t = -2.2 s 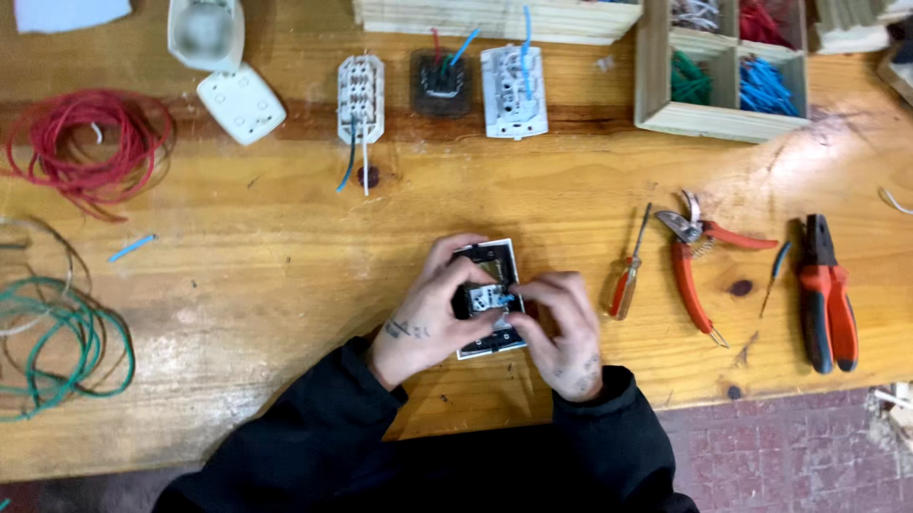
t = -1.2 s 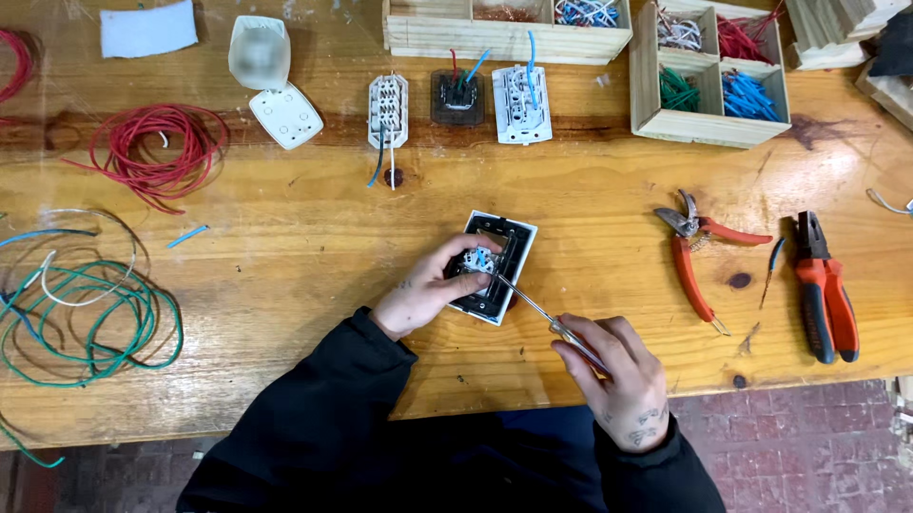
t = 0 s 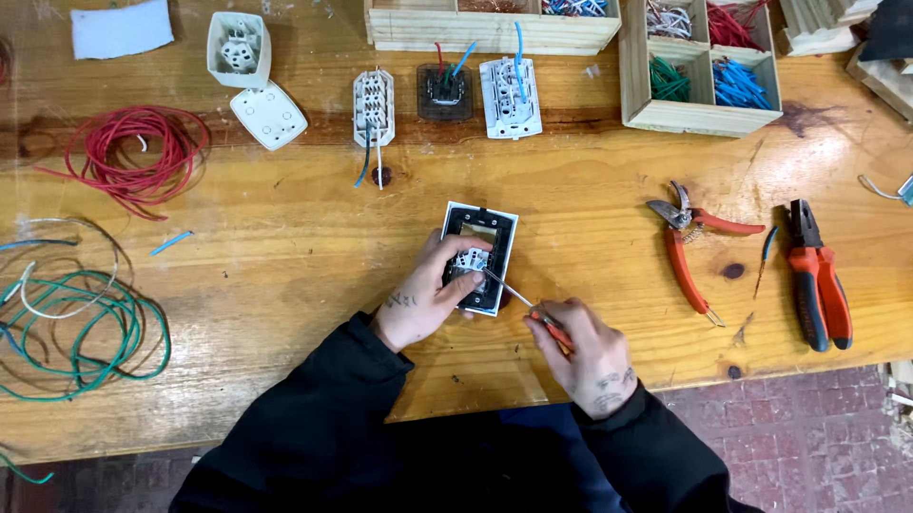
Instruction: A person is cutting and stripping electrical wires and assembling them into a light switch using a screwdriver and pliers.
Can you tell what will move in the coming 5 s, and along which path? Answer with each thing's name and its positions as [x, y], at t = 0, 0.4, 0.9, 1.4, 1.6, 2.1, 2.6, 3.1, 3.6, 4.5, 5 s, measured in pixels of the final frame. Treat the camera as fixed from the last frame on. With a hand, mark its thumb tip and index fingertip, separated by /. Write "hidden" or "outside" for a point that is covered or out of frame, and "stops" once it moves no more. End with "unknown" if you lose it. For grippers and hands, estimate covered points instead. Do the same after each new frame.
black and white light switch: [475, 258] [478, 258] [473, 250] [469, 247] [465, 246] [463, 247] [464, 253] [465, 251] [449, 242] [470, 262] [472, 263]
red-handled screwdriver: [539, 315] [532, 321] [532, 301] [543, 303] [535, 294] [530, 305] [530, 297] [524, 306] [597, 320] [759, 350] [600, 355]
left hand: [478, 269]/[481, 240] [479, 275]/[488, 251] [478, 267]/[489, 241] [474, 259]/[478, 233] [474, 255]/[475, 228] [467, 259]/[472, 235] [472, 266]/[474, 237] [472, 266]/[477, 238] [460, 254]/[462, 228] [462, 275]/[467, 240] [469, 278]/[475, 246]
right hand: [526, 323]/[539, 306] [539, 306]/[525, 330] [525, 310]/[526, 294] [573, 259]/[525, 265] [554, 322]/[563, 266] [526, 320]/[531, 297] [537, 304]/[529, 292] [528, 293]/[525, 311] [453, 407]/[456, 395] [735, 351]/[720, 387] [596, 373]/[606, 346]

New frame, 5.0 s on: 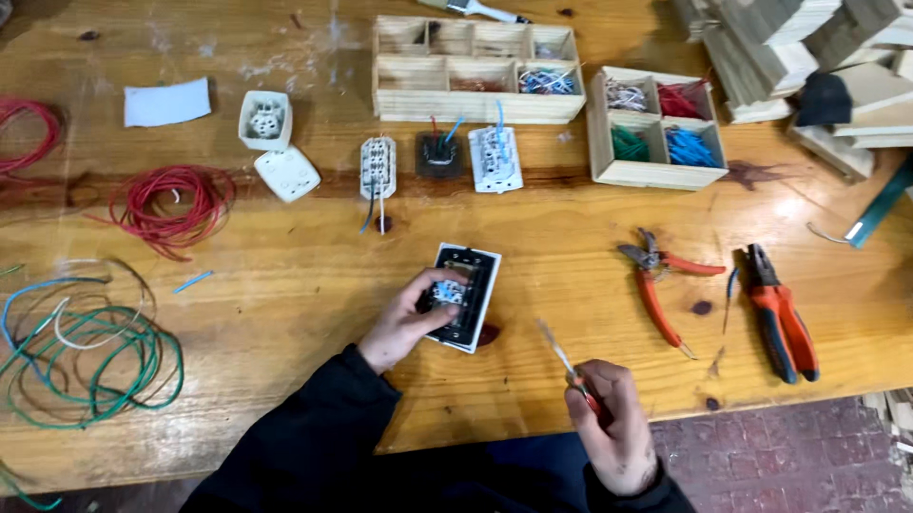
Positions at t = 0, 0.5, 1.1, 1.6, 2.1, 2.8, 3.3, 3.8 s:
black and white light switch: [459, 296] [465, 300] [459, 290] [468, 296] [466, 291] [472, 305] [457, 320] [451, 315]
red-handled screwdriver: [575, 379] [520, 354] [519, 337] [519, 347] [518, 348] [599, 328] [597, 311] [588, 304]
left hand: [457, 310]/[463, 283] [467, 313]/[474, 290] [463, 304]/[469, 284] [470, 312]/[476, 288] [466, 306]/[475, 283] [466, 318]/[455, 289] [441, 302]/[453, 279] [375, 313]/[387, 315]
right hand: [574, 398]/[582, 372] [522, 360]/[523, 340] [536, 336]/[538, 358] [519, 344]/[514, 345] [527, 338]/[504, 360] [602, 349]/[612, 324] [604, 348]/[611, 329] [596, 362]/[595, 357]

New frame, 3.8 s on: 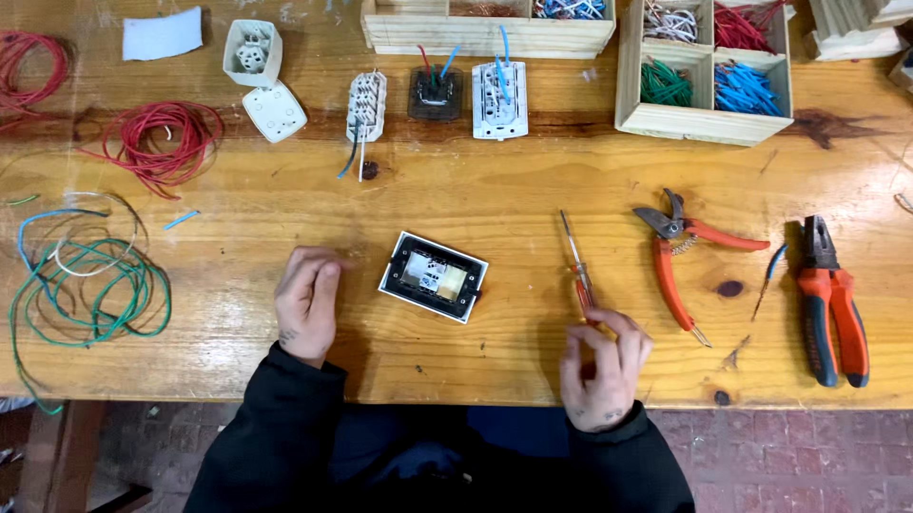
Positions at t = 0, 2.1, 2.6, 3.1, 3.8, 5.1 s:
orange and black pliers: [827, 296] [827, 296] [827, 296] [827, 296] [827, 296] [820, 386]
loose coil of red wire: [31, 71] [11, 60] outside outside [4, 190] [146, 164]
left hand: [328, 263]/[348, 266] outside outside [209, 393]/[235, 361] [363, 388]/[370, 350] [310, 314]/[316, 312]

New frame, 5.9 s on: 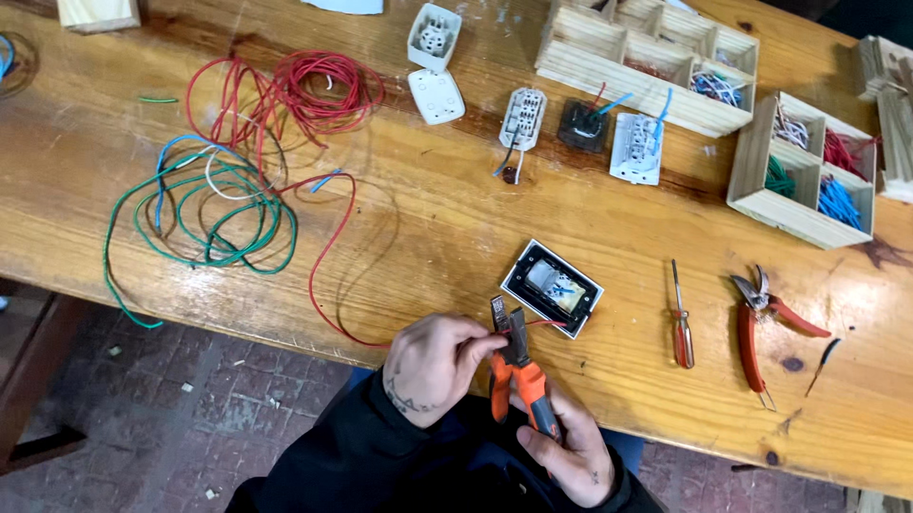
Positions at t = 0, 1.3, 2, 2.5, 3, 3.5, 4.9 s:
orange and black pliers: [516, 370] [473, 368] [463, 366] [569, 426] [790, 421] outside outside
orange-handled pruning shears: [759, 311] [759, 311] [759, 311] [759, 311] [759, 311] [759, 311] [689, 386]
loose coil of red wire: [240, 111] [208, 115] [225, 105] [218, 104] [264, 77] stops
short red wire piece: hidden hidden hidden hidden hidden [513, 369] [609, 333]
left hand: [499, 343]/[479, 331] [461, 380]/[487, 277] [473, 336]/[459, 314] [338, 103]/[277, 98] [208, 107]/[222, 114] [511, 359]/[521, 349] [586, 336]/[591, 332]
right hand: [519, 431]/[507, 376] [464, 385]/[457, 388] [464, 396]/[441, 400] [563, 442]/[557, 435] unknown

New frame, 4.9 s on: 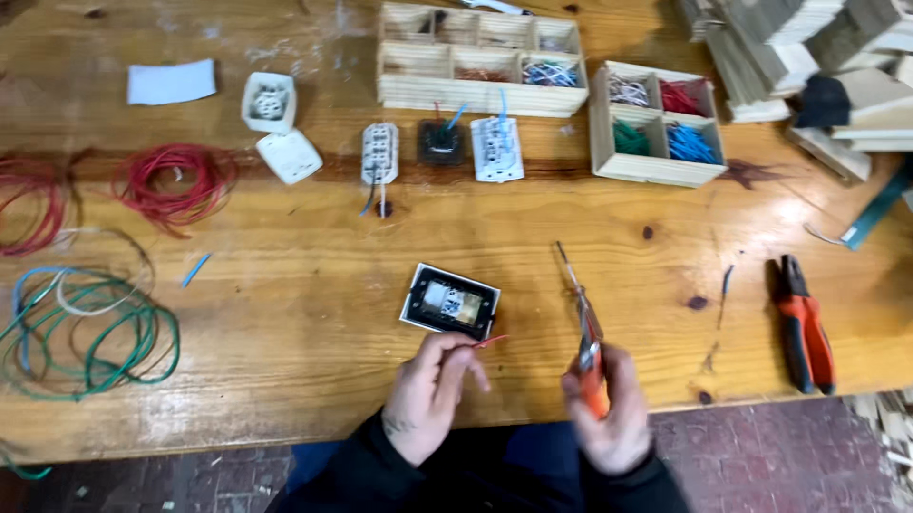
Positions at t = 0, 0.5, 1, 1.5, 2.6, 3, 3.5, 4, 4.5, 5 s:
orange-handled pruning shears: [591, 363] [538, 394] [549, 398] [543, 394] [564, 415] [571, 429] [547, 437] [540, 428] [538, 422] [527, 431]
short red wire piece: [488, 342] [517, 366] [528, 378] [523, 388] [534, 429] [539, 443] [529, 433] [519, 424] [523, 396] [511, 402]
left hand: [465, 353]/[473, 346] [505, 377]/[515, 368] [502, 382]/[523, 376] [507, 388]/[515, 385] [530, 437]/[530, 447] [524, 449]/[526, 457] [509, 458]/[516, 457] [501, 448]/[510, 450] [518, 416]/[518, 423] [503, 414]/[496, 440]
right hand: [571, 378]/[585, 354] [514, 417]/[528, 366] [532, 405]/[550, 378] [535, 418]/[554, 356] [538, 395]/[577, 366] [559, 421]/[568, 387] [544, 456]/[507, 407] [540, 443]/[490, 389] [525, 447]/[519, 385] [537, 442]/[501, 407]

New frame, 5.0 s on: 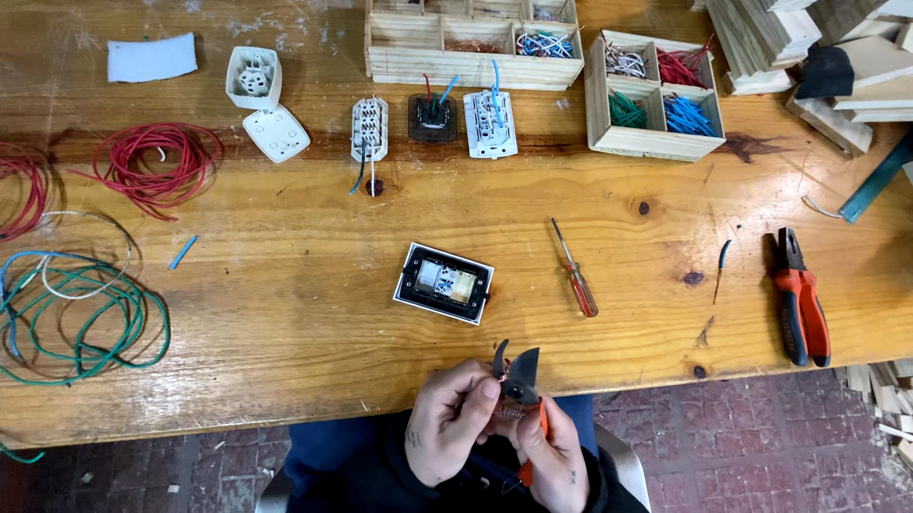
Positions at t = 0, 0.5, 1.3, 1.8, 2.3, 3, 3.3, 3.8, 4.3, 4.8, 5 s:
orange-handled pruning shears: [518, 399] [614, 359] [668, 268] stops
short red wire piece: [504, 373] [518, 397] [489, 372] [479, 364] [485, 380] [478, 402] [480, 379] [481, 387] [481, 375] [479, 368] [490, 373]
left hand: [495, 384]/[489, 411] [501, 408]/[508, 438] [499, 371]/[477, 371] [477, 357]/[462, 358] [477, 376]/[470, 370] [473, 395]/[474, 413] [473, 380]/[446, 399] [479, 393]/[458, 411] [478, 382]/[451, 399] [479, 374]/[453, 368] [476, 375]/[445, 400]
right hand: [530, 412]/[495, 380] [635, 380]/[599, 338] [651, 293]/[662, 291] [514, 375]/[515, 368] [496, 380]/[491, 380] [504, 398]/[498, 403] [502, 384]/[494, 387] [499, 385]/[496, 384] [501, 371]/[496, 374] [512, 361]/[503, 367] [510, 369]/[505, 372]

